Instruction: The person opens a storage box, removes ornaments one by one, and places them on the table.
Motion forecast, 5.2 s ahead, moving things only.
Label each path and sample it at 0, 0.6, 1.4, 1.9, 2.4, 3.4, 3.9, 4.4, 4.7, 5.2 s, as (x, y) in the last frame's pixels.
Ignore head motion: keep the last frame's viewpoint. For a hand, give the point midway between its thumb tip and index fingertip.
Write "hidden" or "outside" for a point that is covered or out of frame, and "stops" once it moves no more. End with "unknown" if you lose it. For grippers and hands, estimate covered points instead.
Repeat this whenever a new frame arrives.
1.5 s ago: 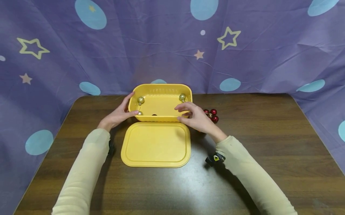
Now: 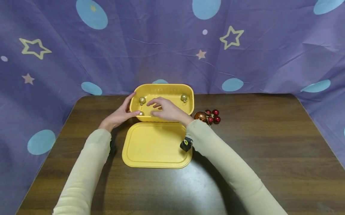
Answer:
small red ball ornament: hidden hidden (155, 111) (161, 110) (173, 110) (197, 111) (213, 112) (222, 116) (220, 121) (215, 126)
right hand: (144, 110) (144, 114) (148, 112) (153, 111) (165, 111) (190, 112) (206, 113) (215, 116) (214, 119) (212, 126)

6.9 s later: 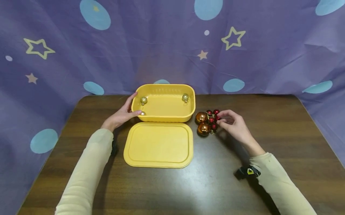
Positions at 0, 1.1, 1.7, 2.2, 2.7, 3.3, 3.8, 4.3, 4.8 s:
small smooth gold ball ornament: (143, 113) (143, 113) (143, 113) (143, 113) (143, 113) (144, 112) (146, 106) (151, 103) (164, 101)
right hand: (214, 119) (177, 108) (155, 111) (143, 110) (140, 110) (139, 112) (142, 105) (148, 102) (160, 101)

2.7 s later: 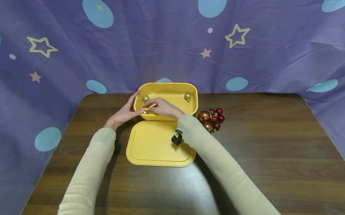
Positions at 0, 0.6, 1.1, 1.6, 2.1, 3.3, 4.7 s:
small smooth gold ball ornament: (146, 112) (147, 111) (148, 104) (153, 102) (167, 100) (210, 104) (224, 125)
right hand: (142, 108) (141, 111) (144, 104) (150, 101) (163, 100) (205, 102) (221, 126)

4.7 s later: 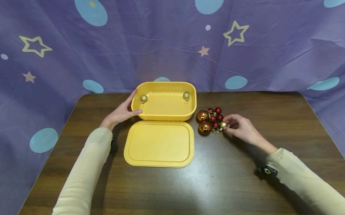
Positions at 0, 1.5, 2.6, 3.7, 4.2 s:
right hand: (220, 125) (223, 118) (194, 99) (173, 89) (169, 93)

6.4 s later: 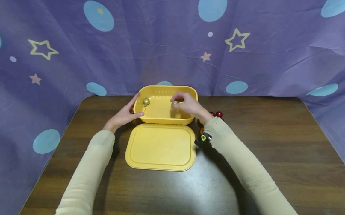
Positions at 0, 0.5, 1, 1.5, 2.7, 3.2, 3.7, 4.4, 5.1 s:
small textured gold ball ornament: (176, 104) (193, 101) (207, 108) (220, 115) (219, 138) stops
right hand: (168, 104) (185, 101) (200, 107) (214, 115) (214, 137) (211, 139) (213, 139) (214, 138) (214, 121)

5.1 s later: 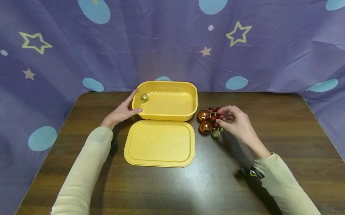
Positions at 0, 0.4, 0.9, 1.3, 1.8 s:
right hand: (214, 117) (193, 111) (164, 108) (156, 101) (150, 97)

